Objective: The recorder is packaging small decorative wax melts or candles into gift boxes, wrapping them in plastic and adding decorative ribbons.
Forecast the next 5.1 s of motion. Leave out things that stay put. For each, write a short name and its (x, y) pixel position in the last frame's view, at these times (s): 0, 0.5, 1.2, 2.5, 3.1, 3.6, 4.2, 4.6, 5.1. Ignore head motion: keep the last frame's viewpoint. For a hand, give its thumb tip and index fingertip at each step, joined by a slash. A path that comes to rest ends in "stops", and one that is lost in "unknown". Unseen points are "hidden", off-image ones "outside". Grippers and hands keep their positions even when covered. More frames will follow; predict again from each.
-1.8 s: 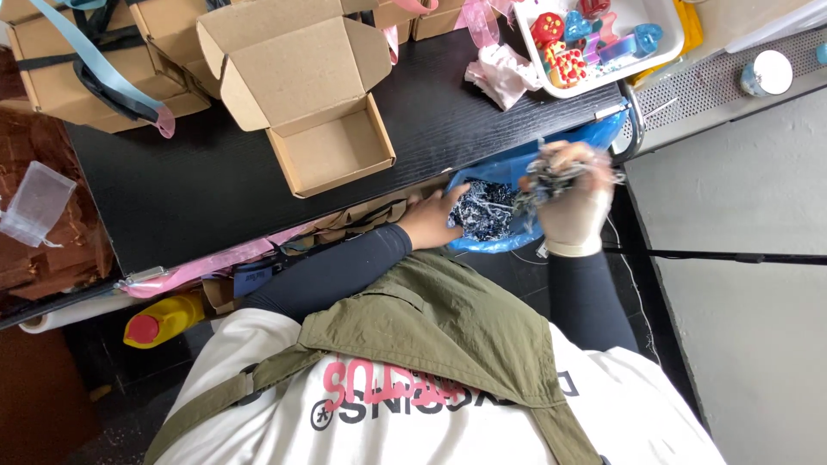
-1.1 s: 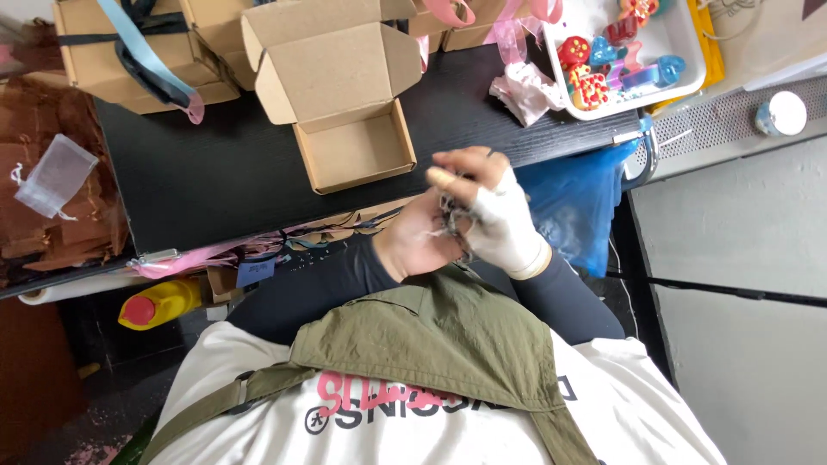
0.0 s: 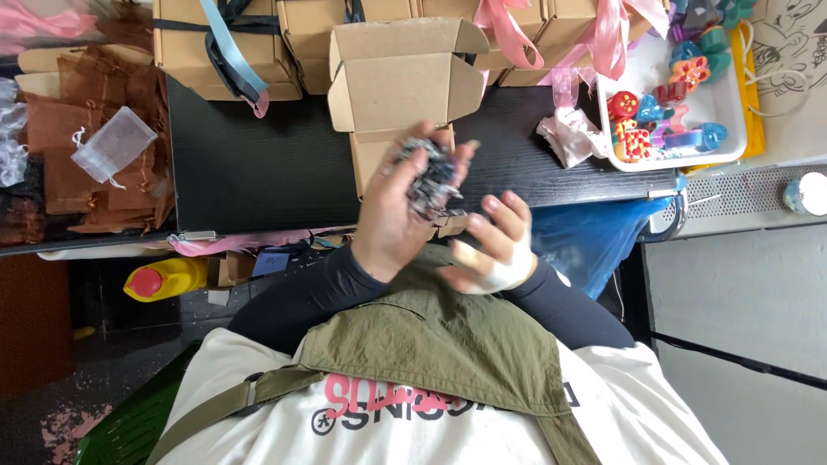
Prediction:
clump of blue, black and white shredded paper: (429, 178) (421, 219) (427, 146) (411, 148) (417, 150) (411, 155) (408, 165) (425, 155) (425, 155)
crumpled pale pink wiping cloth: (572, 136) (572, 136) (572, 136) (572, 136) (572, 136) (572, 136) (572, 136) (572, 136) (531, 168)
left hand: (418, 151)/(431, 127) (398, 157)/(448, 118) (439, 170)/(426, 121) (418, 225)/(407, 182) (411, 221)/(408, 171) (398, 220)/(395, 165) (399, 216)/(372, 199) (404, 211)/(384, 193) (418, 195)/(411, 166)
right hand: (443, 266)/(454, 243) (416, 275)/(418, 204) (499, 176)/(525, 139) (416, 236)/(417, 180) (426, 231)/(423, 176) (431, 222)/(440, 166) (434, 236)/(439, 191) (509, 145)/(524, 135) (527, 183)/(512, 164)

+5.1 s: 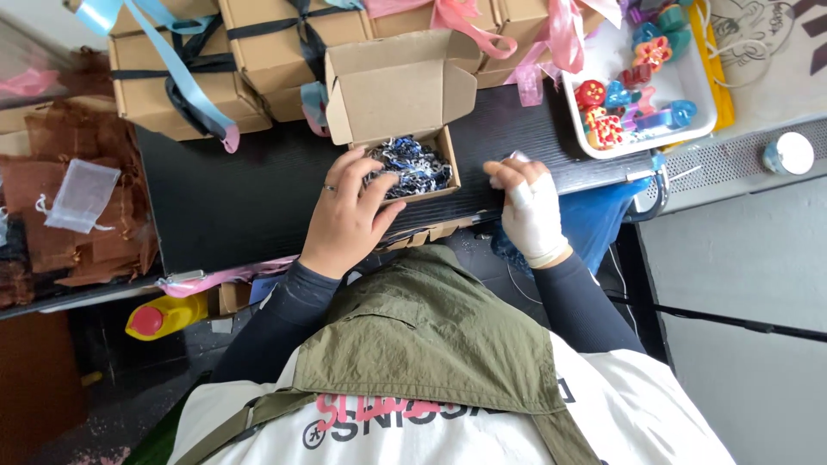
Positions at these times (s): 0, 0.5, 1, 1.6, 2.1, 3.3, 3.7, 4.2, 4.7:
crumpled pale pink wiping cloth: (509, 168) hidden hidden (496, 233) (468, 200) (476, 192) (472, 188) (690, 92) (662, 95)
square yellow candle with red berry top: (603, 130) (603, 130) (636, 129) (448, 216) (446, 232) (415, 204) (417, 205) (407, 224) (424, 228)
left hand: (402, 206)/(391, 179) (403, 206)/(371, 161) (390, 200)/(355, 165) (443, 233)/(447, 176) (430, 244)/(429, 164) (398, 229)/(412, 167) (419, 232)/(415, 179) (412, 253)/(403, 199) (426, 260)/(419, 204)
right hand: (508, 183)/(490, 166) (596, 147)/(661, 120) (620, 140)/(679, 112) (445, 236)/(471, 201) (479, 216)/(498, 145) (502, 185)/(490, 139) (503, 184)/(495, 135) (676, 67)/(735, 62) (680, 79)/(682, 55)

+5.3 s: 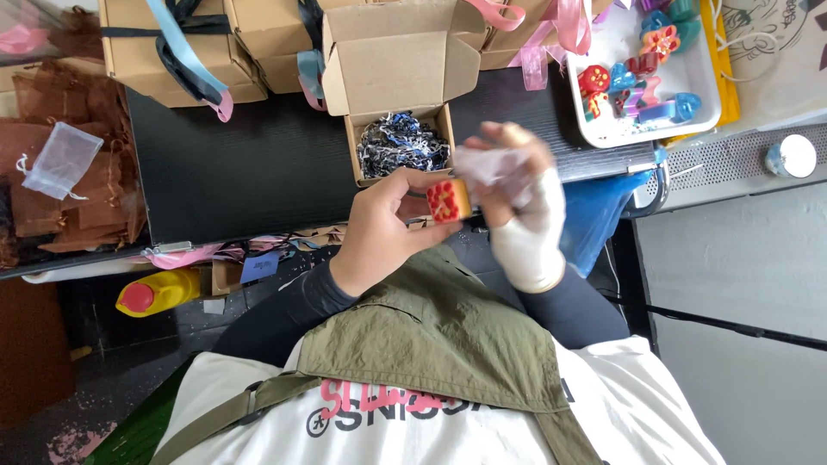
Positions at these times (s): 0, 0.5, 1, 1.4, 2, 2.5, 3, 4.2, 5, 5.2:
crumpled pale pink wiping cloth: (491, 168) (433, 250) (424, 228) (516, 203) (478, 228) (496, 191) (662, 126) (651, 148) (531, 254) (489, 249)
square yellow candle with red berry top: (447, 201) (416, 194) (458, 216) (419, 195) (419, 203) (417, 189) (410, 203) (310, 170) (316, 166) (316, 166)
purple and blue heart candle: (656, 114) (656, 114) (656, 114) (656, 114) (656, 114) (656, 114) hidden (669, 119) (506, 235) (452, 234)
left hand: (455, 227)/(443, 184) (421, 222)/(418, 191) (452, 234)/(455, 194) (404, 224)/(428, 171) (411, 231)/(426, 183) (402, 211)/(425, 183) (404, 228)/(412, 191) (321, 186)/(297, 163) (448, 254)/(462, 183) (443, 255)/(462, 197)
right hand: (482, 185)/(513, 137) (438, 264)/(431, 258) (462, 245)/(427, 189) (507, 211)/(529, 177) (470, 227)/(455, 201) (509, 186)/(486, 159) (675, 145)/(695, 103) (660, 117)/(699, 94) (538, 241)/(556, 198) (477, 248)/(487, 217)

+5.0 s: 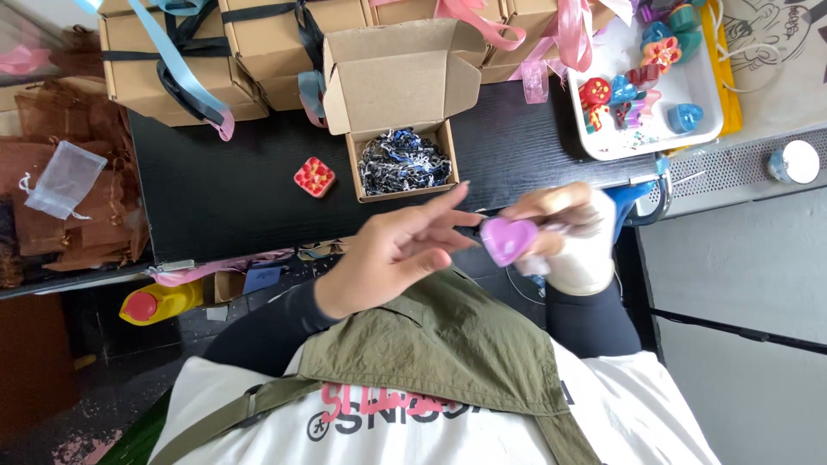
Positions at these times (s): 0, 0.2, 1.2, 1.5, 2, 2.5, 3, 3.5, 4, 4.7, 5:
crumpled pale pink wiping cloth: (532, 258) (490, 253) (455, 218) (452, 209) (443, 229) (434, 251) (458, 239) hidden hidden hidden (482, 196)
purple and blue heart candle: (508, 239) (452, 239) (426, 233) (430, 224) (392, 221) (452, 258) (427, 237) (290, 201) (267, 207) stops
translucent blue heart candle: (624, 89) (624, 89) (624, 89) (624, 89) (624, 89) (624, 89) (624, 89) (624, 89) (653, 74) (429, 254) (437, 257)
left hand: (449, 259)/(463, 188) (445, 260)/(463, 201) (431, 253)/(430, 179) (446, 240)/(436, 191) (426, 253)/(409, 185) (459, 284)/(470, 235) (443, 258)/(435, 210) (310, 216)/(290, 183) (320, 221)/(263, 155) (424, 264)/(435, 227) (429, 271)/(430, 200)
right hand: (540, 245)/(557, 201) (478, 252)/(488, 221) (441, 242)/(451, 197) (460, 216)/(477, 193) (446, 230)/(442, 197) (474, 268)/(432, 186) (460, 237)/(445, 184) (627, 116)/(656, 38) (637, 89)/(691, 24) (441, 279)/(418, 231) (472, 216)/(492, 148)

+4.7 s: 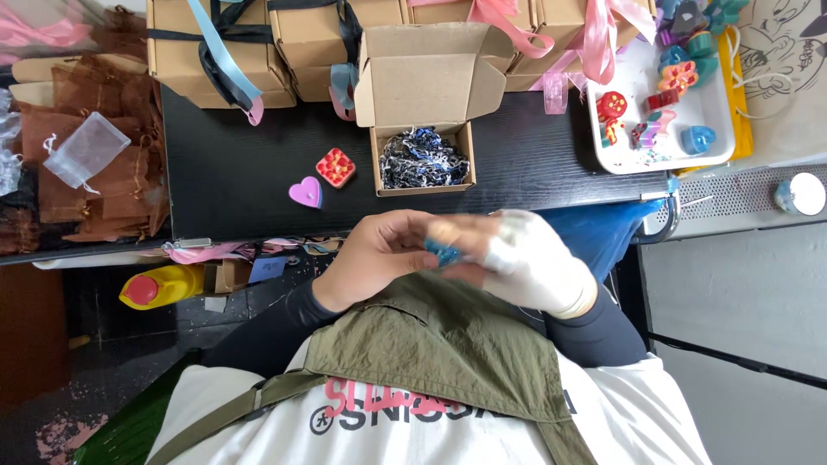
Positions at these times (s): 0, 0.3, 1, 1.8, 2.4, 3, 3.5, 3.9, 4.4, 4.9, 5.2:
crumpled pale pink wiping cloth: hidden (497, 197) (484, 239) (461, 230) (443, 267) (515, 191) (521, 154) (574, 111) (564, 122) stops
translucent blue heart candle: (443, 249) (449, 254) (448, 254) (405, 229) (438, 251) (391, 220) (371, 194) (367, 184) stops
sheer white organza pouch: (87, 150) (87, 150) (87, 150) (87, 150) (87, 150) (87, 150) (87, 150) (87, 150) (94, 146) outside outside
left hand: (433, 262)/(446, 227) (439, 269)/(443, 200) (445, 281)/(453, 203) (412, 251)/(403, 197) (436, 298)/(444, 232) (409, 246)/(391, 203) (376, 208)/(364, 178) (352, 185)/(344, 153) (156, 147)/(124, 115) (9, 129)/outside (34, 150)/(28, 145)
right hand: (451, 277)/(434, 226) (486, 216)/(511, 152) (462, 256)/(464, 228) (482, 226)/(476, 182) (455, 264)/(421, 184) (507, 216)/(551, 142) (514, 188)/(519, 153) (578, 133)/(583, 95) (526, 148)/(530, 123) (514, 141)/(510, 128) (518, 141)/(512, 128)

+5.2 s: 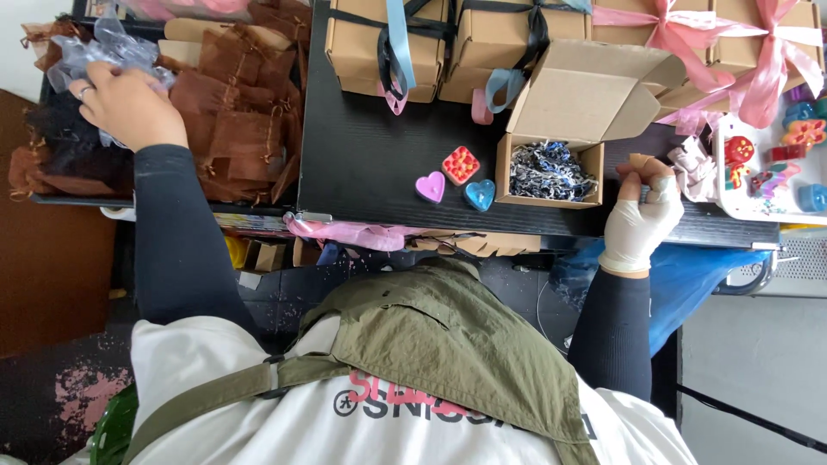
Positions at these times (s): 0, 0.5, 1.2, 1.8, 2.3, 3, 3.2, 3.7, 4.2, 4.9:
sheer white organza pouch: (114, 62) (82, 53) (145, 119) (160, 119) (172, 108) (312, 177) (411, 229) (411, 235) (449, 289) (443, 290)
sheer black organza pouch: (67, 127) (85, 110) (105, 92) (135, 98) (165, 60) (305, 129) (424, 194) (523, 214) (490, 286) (483, 304)
left hand: (149, 96)/(146, 89) (67, 56)/(56, 55) (118, 100)/(96, 92) (153, 106)/(114, 104) (130, 74)/(121, 64) (286, 139)/(287, 145) (406, 193)/(392, 192) (397, 198)/(409, 197) (484, 247)/(498, 230) (487, 268)/(469, 255)
right hand: (633, 176)/(634, 163) (642, 168)/(640, 159) (633, 166)/(628, 160) (631, 168)/(628, 164) (632, 167)/(627, 161) (587, 191)/(587, 194) (503, 222)/(522, 194) (542, 220)/(555, 211) (519, 272)/(520, 261) (521, 310)/(531, 297)

